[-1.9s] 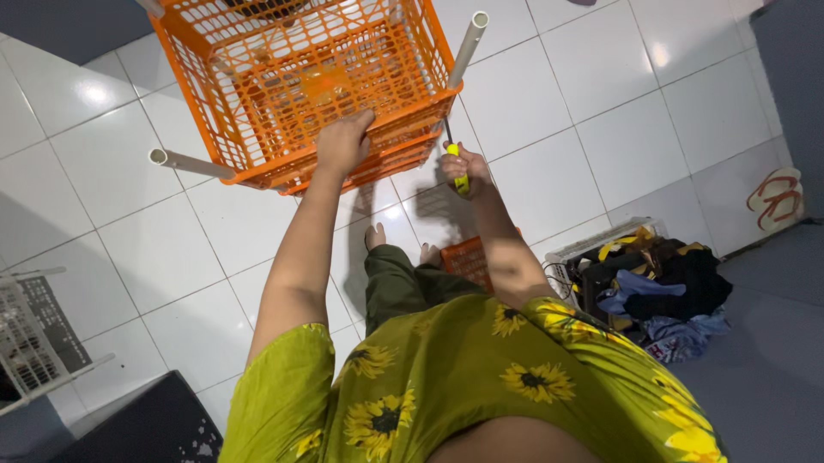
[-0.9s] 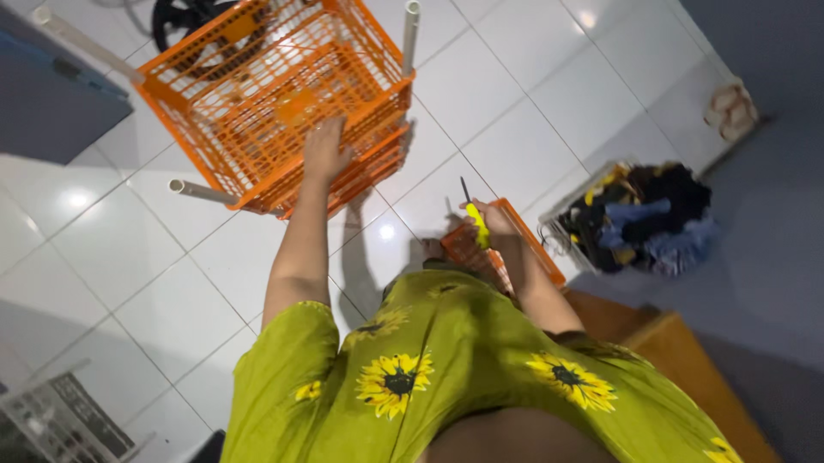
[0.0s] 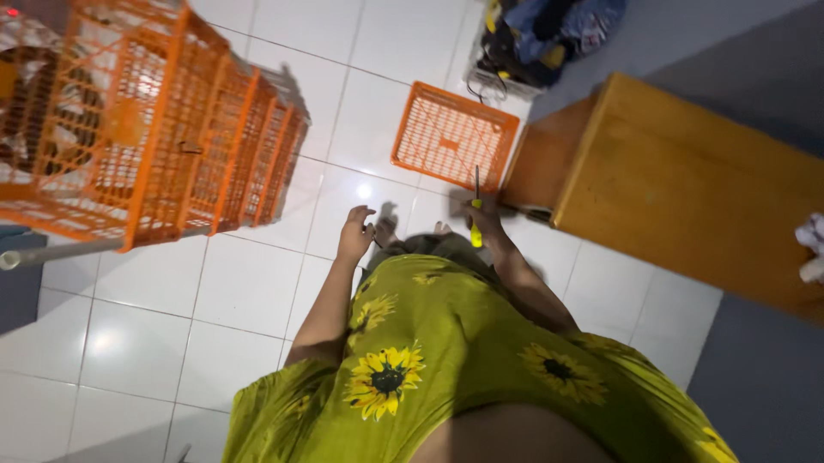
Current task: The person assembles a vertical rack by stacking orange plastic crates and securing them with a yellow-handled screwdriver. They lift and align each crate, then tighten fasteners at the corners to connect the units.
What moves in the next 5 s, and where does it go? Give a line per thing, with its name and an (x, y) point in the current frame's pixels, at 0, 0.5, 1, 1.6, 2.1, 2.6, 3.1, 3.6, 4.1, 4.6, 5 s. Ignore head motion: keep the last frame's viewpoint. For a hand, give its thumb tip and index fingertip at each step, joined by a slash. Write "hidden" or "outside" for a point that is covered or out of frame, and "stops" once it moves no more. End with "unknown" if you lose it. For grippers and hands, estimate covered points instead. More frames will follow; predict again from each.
yellow-handled screwdriver: (476, 208) (492, 211) (476, 221) (466, 227) (464, 231) (462, 229) (464, 210) (443, 199) (432, 200) (451, 195) (466, 193)
orange plastic crate: (455, 139) (455, 139) (455, 139) (455, 139) (455, 139) (451, 150) (436, 146) (416, 142) (398, 150) (406, 173) (401, 195)
left hand: (370, 225)/(374, 210) (419, 219)/(421, 207) (417, 216)/(422, 215) (417, 200)/(413, 199) (414, 196)/(412, 199) (417, 199)/(412, 200) (402, 198)/(398, 204) (388, 218)/(388, 223) (386, 223)/(386, 223) (397, 234)/(399, 233) (368, 261)/(358, 263)
right hand: (457, 198)/(462, 199) (479, 198)/(482, 205) (465, 208)/(464, 213) (460, 213)/(459, 218) (460, 219)/(458, 224) (453, 220)/(457, 223) (450, 214)/(462, 209) (438, 210)/(445, 188) (436, 206)/(437, 193) (452, 195)/(452, 189) (465, 198)/(463, 188)

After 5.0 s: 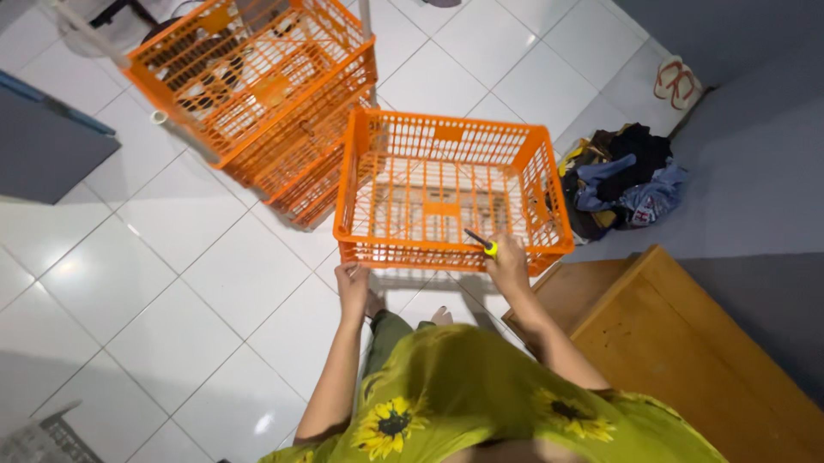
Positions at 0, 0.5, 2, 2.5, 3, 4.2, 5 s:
yellow-handled screwdriver: (491, 248) (495, 209) (317, 101) (258, 88) (265, 74) (277, 35) (264, 32)
orange plastic crate: (447, 195) (406, 161) (153, 31) (113, 20) (135, 20) (147, 19) (143, 22)
left hand: (365, 267)/(353, 265) (317, 247)/(300, 232) (188, 216)/(177, 208) (138, 186)/(115, 178) (157, 182)/(134, 173) (140, 173)/(124, 158) (136, 172)/(136, 156)
right hand: (487, 253)/(491, 241) (483, 207)/(492, 200) (299, 69)/(297, 78) (245, 63)/(244, 68) (263, 60)/(250, 58) (285, 30)/(268, 26) (276, 27)/(255, 23)

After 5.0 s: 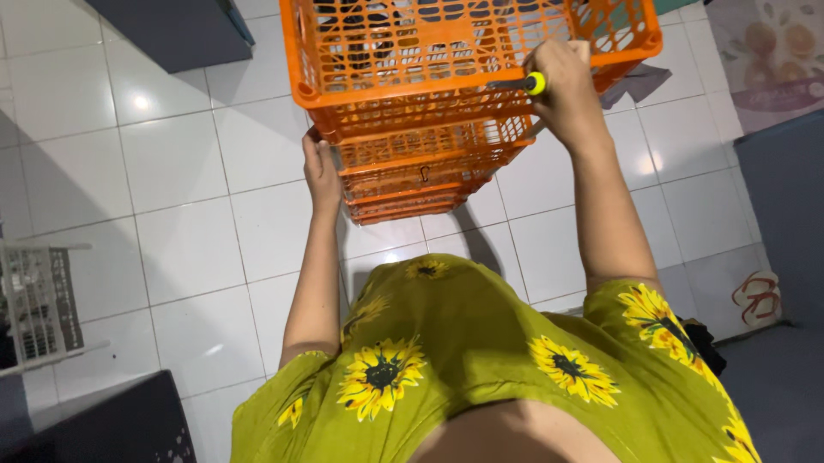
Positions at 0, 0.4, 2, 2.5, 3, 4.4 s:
yellow-handled screwdriver: (532, 84) (526, 76) (611, 51) hidden hidden (570, 139)
orange plastic crate: (453, 41) (452, 32) (406, 44) (384, 58) (390, 64) (379, 78)
left hand: (322, 140)/(323, 124) (325, 142)/(326, 132) (290, 156)/(278, 145) (278, 158)/(265, 146) (282, 164)/(268, 153) (495, 146)/(498, 153)
right hand: (538, 83)/(536, 77) (531, 76)/(530, 64) (592, 41)/(608, 31) unknown

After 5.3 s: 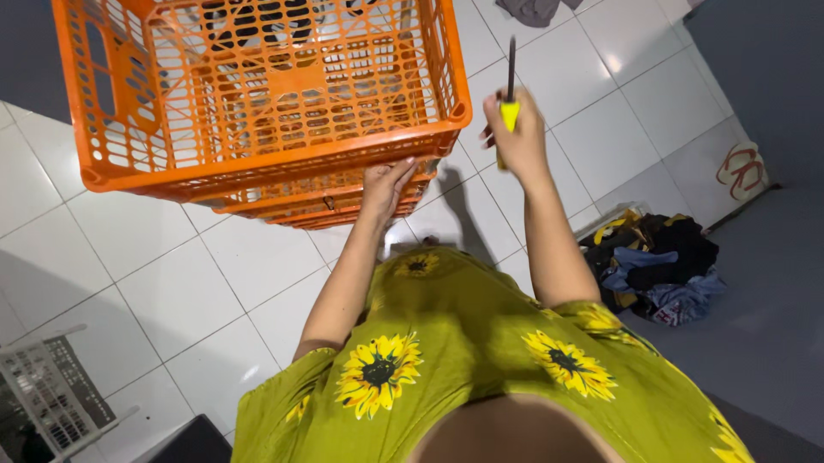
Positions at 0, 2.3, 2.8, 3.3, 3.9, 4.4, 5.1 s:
yellow-handled screwdriver: (509, 112) outside outside (446, 45) (419, 59) (407, 72) (406, 78)
orange plastic crate: (281, 80) (347, 82) (382, 130) (424, 156) (529, 69) (502, 32) (510, 35)
orange stacked crate rack with poles: (328, 193) (340, 160) (348, 202) (370, 225) (438, 159) (425, 145) (421, 156)
left hand: (406, 164)/(406, 163) (160, 63)/(146, 13) (225, 162)/(218, 107) (300, 203)/(288, 161) (341, 91)/(349, 81) (322, 60)/(346, 64) (324, 82)/(331, 70)
right hand: (487, 102)/(494, 102) outside unknown

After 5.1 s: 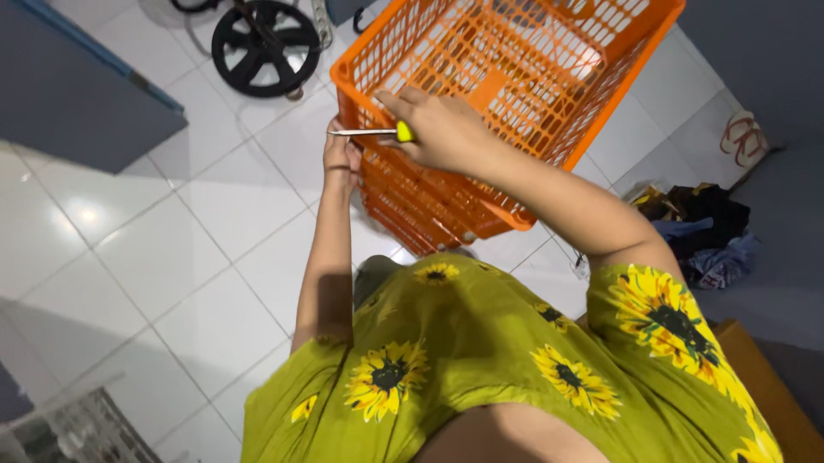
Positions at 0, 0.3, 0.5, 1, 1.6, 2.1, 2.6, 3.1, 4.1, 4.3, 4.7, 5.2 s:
yellow-handled screwdriver: (402, 131) (329, 82) (313, 108) (338, 35) (339, 38) (483, 94) (538, 197) (532, 201) (435, 167) (558, 167) (603, 166) (648, 164)
orange plastic crate: (500, 87) (500, 97) (475, 95) (472, 86) (480, 98) (512, 125) (499, 126) (498, 123) (480, 110) (493, 114) (506, 122) (503, 124)
orange stacked crate rack with poles: (431, 186) (428, 194) (414, 192) (405, 176) (391, 180) (413, 185) (426, 194) (428, 194) (460, 161) (475, 161) (486, 180) (486, 191)
left hand: (339, 122)/(346, 109) (343, 127)/(353, 119) (343, 128)/(353, 119) (355, 126)/(366, 117) (368, 132)/(369, 107) (356, 119)/(366, 106) (374, 130)/(378, 112) (378, 154)/(370, 120) (369, 60)/(364, 46) (372, 92)/(374, 73) (450, 190)/(452, 184) (433, 166)/(429, 168)
right hand: (394, 141)/(379, 89) (334, 99)/(312, 40) (292, 97)/(292, 72) (319, 23)/(331, 13) (331, 31)/(333, 17) (455, 72)/(477, 90) (527, 178)/(543, 197) (520, 176)/(536, 202) (414, 150)/(440, 170) (536, 155)/(555, 171) (599, 166)/(610, 170) (644, 148)/(653, 160)

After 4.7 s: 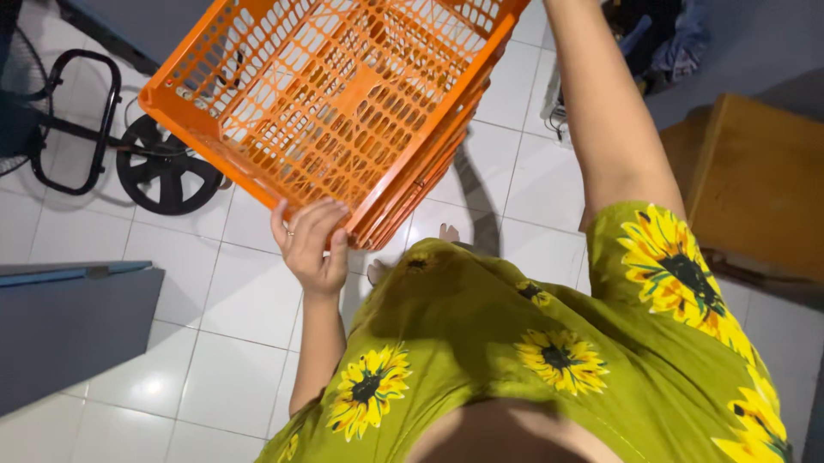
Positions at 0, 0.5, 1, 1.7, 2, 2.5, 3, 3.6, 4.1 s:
yellow-handled screwdriver: (461, 30) outside (505, 48) (554, 51) outside outside outside (623, 125) (665, 230)
orange plastic crate: (341, 93) (339, 99) (327, 109) (370, 114) (383, 103) (377, 99) (378, 113) (415, 106) (432, 126)
orange stacked crate rack with poles: (380, 154) (386, 166) (377, 182) (402, 182) (409, 173) (410, 164) (412, 179) (438, 191) (467, 210)
left hand: (342, 223)/(342, 211) (316, 208)/(315, 214) (247, 206)/(239, 214) (544, 198)/(522, 173) (556, 192)/(530, 181) (565, 184)/(539, 172) (558, 178)/(527, 173) (608, 130)/(571, 121) (590, 128)/(567, 130)
right hand: (467, 23)/(480, 14) outside (475, 41)/(509, 50) (516, 45)/(551, 51) unknown

